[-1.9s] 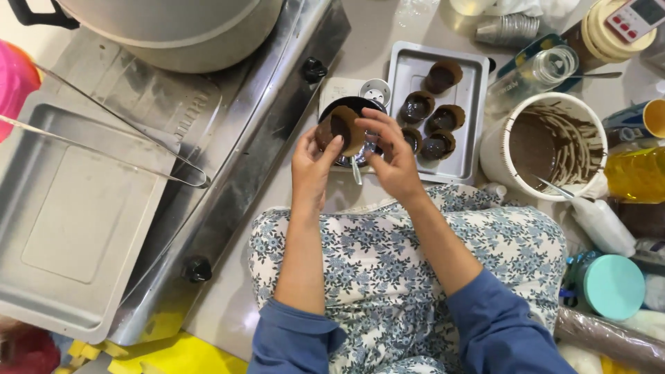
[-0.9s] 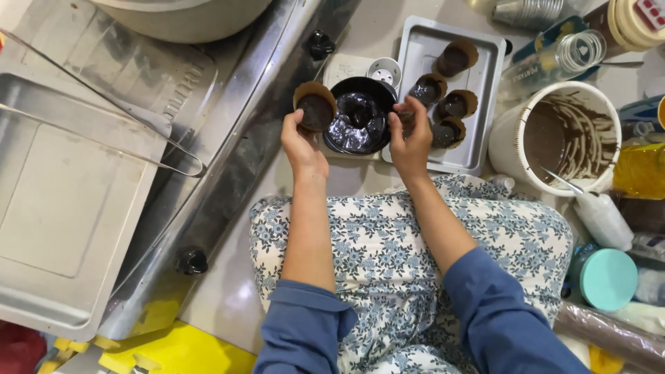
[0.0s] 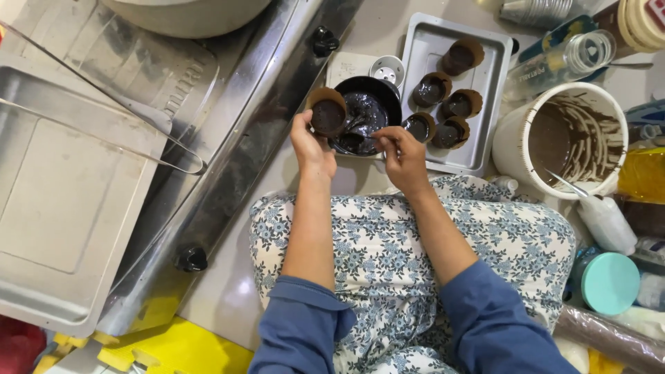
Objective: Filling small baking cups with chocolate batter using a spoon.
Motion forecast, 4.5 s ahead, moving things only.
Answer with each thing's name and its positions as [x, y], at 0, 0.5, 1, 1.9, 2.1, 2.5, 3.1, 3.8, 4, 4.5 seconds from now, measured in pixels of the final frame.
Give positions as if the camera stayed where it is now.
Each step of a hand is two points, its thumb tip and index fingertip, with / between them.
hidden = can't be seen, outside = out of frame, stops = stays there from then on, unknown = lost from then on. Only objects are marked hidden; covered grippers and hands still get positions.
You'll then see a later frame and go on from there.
brown paper baking cup: [326, 112] [317, 111] [322, 107] [342, 110] [344, 107] [346, 104] [345, 105] [348, 107] stops
metal spoon: [371, 139] [394, 134] [419, 114] [427, 120] [376, 138] [367, 138] [373, 136] stops
left hand: [306, 105]/[313, 106] [300, 105]/[304, 106] [314, 104]/[304, 102] [326, 103]/[326, 91] [323, 103]/[327, 89] [325, 104]/[328, 88] [324, 103]/[327, 88] [329, 107]/[325, 94] [330, 105]/[328, 95] [330, 108]/[331, 95]
right hand: [383, 135]/[374, 135] [424, 129]/[417, 128] [460, 118]/[453, 114] [477, 134]/[462, 133] [398, 155]/[385, 153] [382, 166]/[368, 163] [396, 164]/[376, 161] stops

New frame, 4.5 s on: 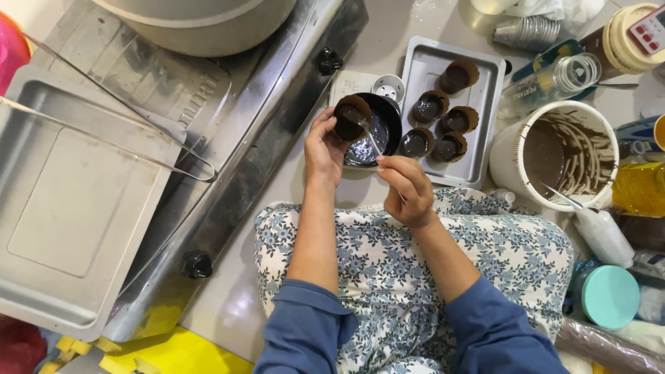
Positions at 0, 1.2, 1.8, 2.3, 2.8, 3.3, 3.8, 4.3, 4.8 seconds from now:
brown paper baking cup: [351, 117] [351, 120] [349, 121] [344, 120] [349, 112] [323, 116] [326, 114] [327, 116] [317, 104]
metal spoon: [375, 145] [381, 145] [382, 143] [387, 141] [425, 120] [359, 141] [364, 150] [378, 146] [424, 123]
left hand: [332, 118]/[333, 106] [332, 120]/[333, 107] [334, 118]/[331, 107] [330, 115]/[327, 112] [344, 122]/[330, 110] [319, 124]/[310, 123] [321, 122]/[315, 121] [322, 124]/[313, 124] [319, 118]/[300, 114]
right hand: [397, 170]/[377, 167] [403, 173]/[385, 171] [403, 167]/[384, 166] [410, 167]/[393, 164] [465, 145]/[457, 135] [369, 149]/[355, 148] [370, 150]/[362, 151] [400, 140]/[391, 138] [461, 125]/[457, 120]

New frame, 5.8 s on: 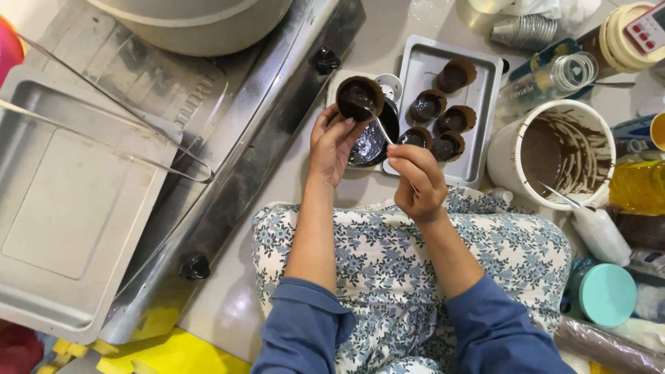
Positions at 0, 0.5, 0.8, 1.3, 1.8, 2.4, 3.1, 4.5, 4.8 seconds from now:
brown paper baking cup: [359, 99] [361, 100] [361, 101] [366, 105] [363, 106] [368, 110] [365, 109] [357, 109] [353, 109]
metal spoon: [384, 133] [385, 133] [392, 132] [391, 132] [392, 133] [392, 133] [393, 141] [407, 130] [436, 115]
right hand: [406, 160]/[387, 157] [408, 162]/[390, 159] [414, 160]/[396, 158] [410, 154]/[393, 154] [413, 155]/[397, 150] [409, 152]/[394, 151] [413, 160]/[400, 154] [427, 156]/[413, 153] [481, 131]/[473, 125]

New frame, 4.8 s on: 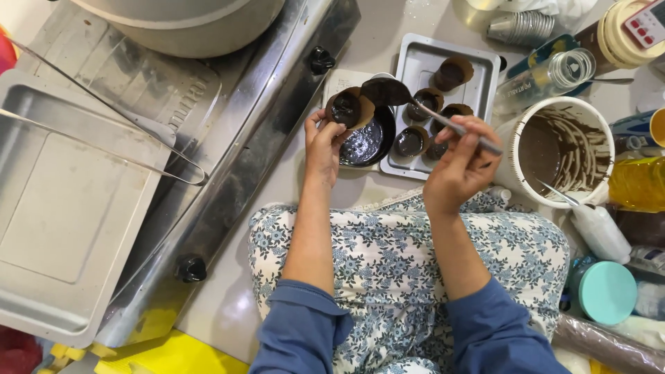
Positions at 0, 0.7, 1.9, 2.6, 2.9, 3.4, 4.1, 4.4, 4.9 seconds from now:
brown paper baking cup: [349, 109] [350, 110] [326, 112] [310, 98] [309, 95] [311, 94] [338, 95] [343, 99] [347, 103]
metal spoon: [431, 114] [407, 104] [371, 144] [384, 138] [372, 146] [408, 122] [363, 131] [364, 134] [367, 137]
left hand: [344, 126]/[327, 112] [342, 128]/[334, 107] [304, 112]/[309, 106] [296, 107]/[294, 105] [302, 108]/[296, 107] [304, 111]/[299, 105] [338, 121]/[314, 95] [340, 120]/[322, 97] [340, 123]/[324, 101]
right hand: [476, 130]/[469, 124] [456, 118]/[447, 113] [387, 137]/[376, 140] [411, 133]/[403, 132] [397, 139]/[387, 139] [445, 125]/[440, 121] [388, 151]/[377, 144] [386, 152]/[369, 148] [391, 154]/[374, 150]

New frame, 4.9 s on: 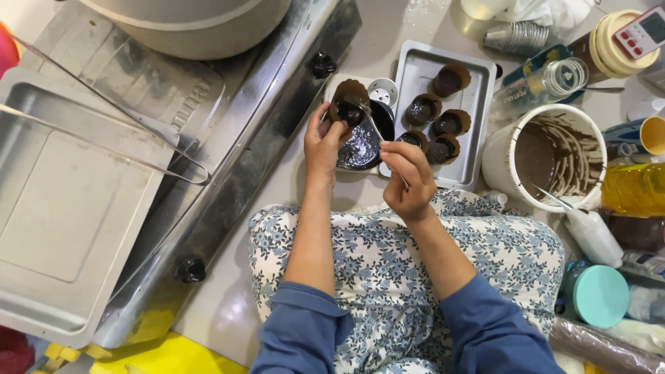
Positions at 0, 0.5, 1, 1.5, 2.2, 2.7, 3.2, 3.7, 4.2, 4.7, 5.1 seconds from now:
brown paper baking cup: [350, 104] [357, 109] [359, 111] [355, 109] [354, 111] [362, 109] [391, 133] [394, 133] [424, 113] [441, 68] [421, 72]
metal spoon: [378, 134] [387, 132] [386, 132] [388, 132] [415, 111] [379, 159] stops
left hand: [343, 124]/[328, 102] [349, 127]/[333, 106] [351, 130]/[333, 110] [348, 129]/[339, 114] [348, 130]/[338, 113] [351, 131]/[345, 106] [374, 139]/[371, 122] [374, 129]/[372, 124] [365, 112]/[361, 108] [389, 102]/[383, 98] [391, 103]/[386, 99]
right hand: [396, 154]/[379, 150] [405, 154]/[390, 151] [402, 150]/[385, 148] [405, 157]/[390, 154] [463, 121]/[451, 117] [382, 140]/[422, 102] [372, 150]/[404, 107] [373, 153]/[404, 111] [402, 126]/[437, 101] [423, 79]/[459, 56] [454, 79]/[457, 83]

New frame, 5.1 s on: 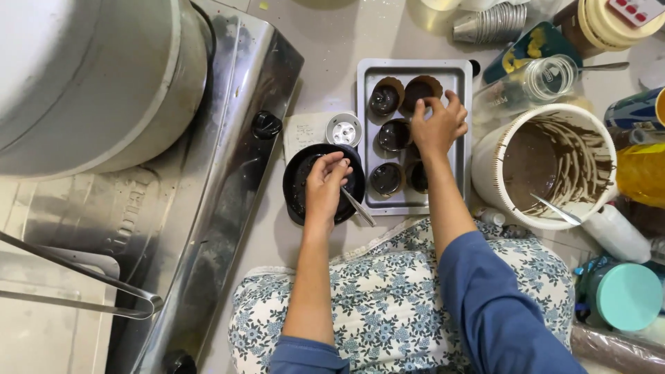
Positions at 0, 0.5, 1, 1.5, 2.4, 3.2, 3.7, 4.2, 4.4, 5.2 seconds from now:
brown paper baking cup: [421, 93] [419, 100] [373, 128] [328, 199] [261, 197] [273, 183] [288, 188] [290, 185] [290, 186] [284, 184]
metal spoon: [354, 203] [354, 203] [354, 203] [354, 203] [343, 192] [340, 194] [322, 227] [329, 214] [333, 215] [351, 197]
left hand: [345, 164]/[341, 155] [346, 165]/[342, 156] [361, 171]/[339, 149] [320, 197]/[312, 180] [247, 217]/[246, 217] [252, 202]/[254, 186] [267, 201]/[267, 192] [269, 195]/[271, 187] [269, 195]/[274, 195] [268, 201]/[271, 195]
right hand: [418, 103]/[423, 106] [425, 113]/[429, 104] [402, 138]/[387, 114] [315, 263]/[324, 189] [340, 214]/[360, 195] [340, 207]/[332, 203] [322, 240]/[315, 242] [335, 225]/[326, 229] [340, 218]/[330, 223] [372, 200]/[364, 198]

